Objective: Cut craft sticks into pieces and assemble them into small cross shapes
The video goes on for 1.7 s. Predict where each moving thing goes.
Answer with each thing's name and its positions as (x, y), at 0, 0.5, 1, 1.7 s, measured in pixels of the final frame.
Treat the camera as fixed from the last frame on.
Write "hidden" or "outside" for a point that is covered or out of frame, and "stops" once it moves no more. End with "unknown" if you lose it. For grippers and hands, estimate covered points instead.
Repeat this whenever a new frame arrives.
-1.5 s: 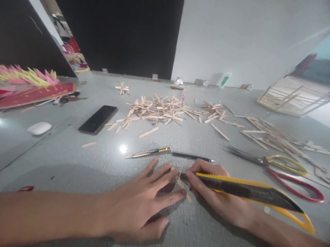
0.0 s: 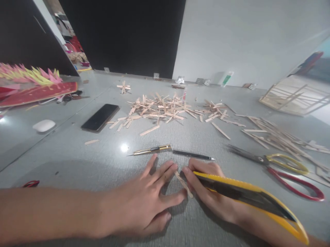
yellow and black utility knife: (243, 193) (246, 198) (244, 206) (245, 199)

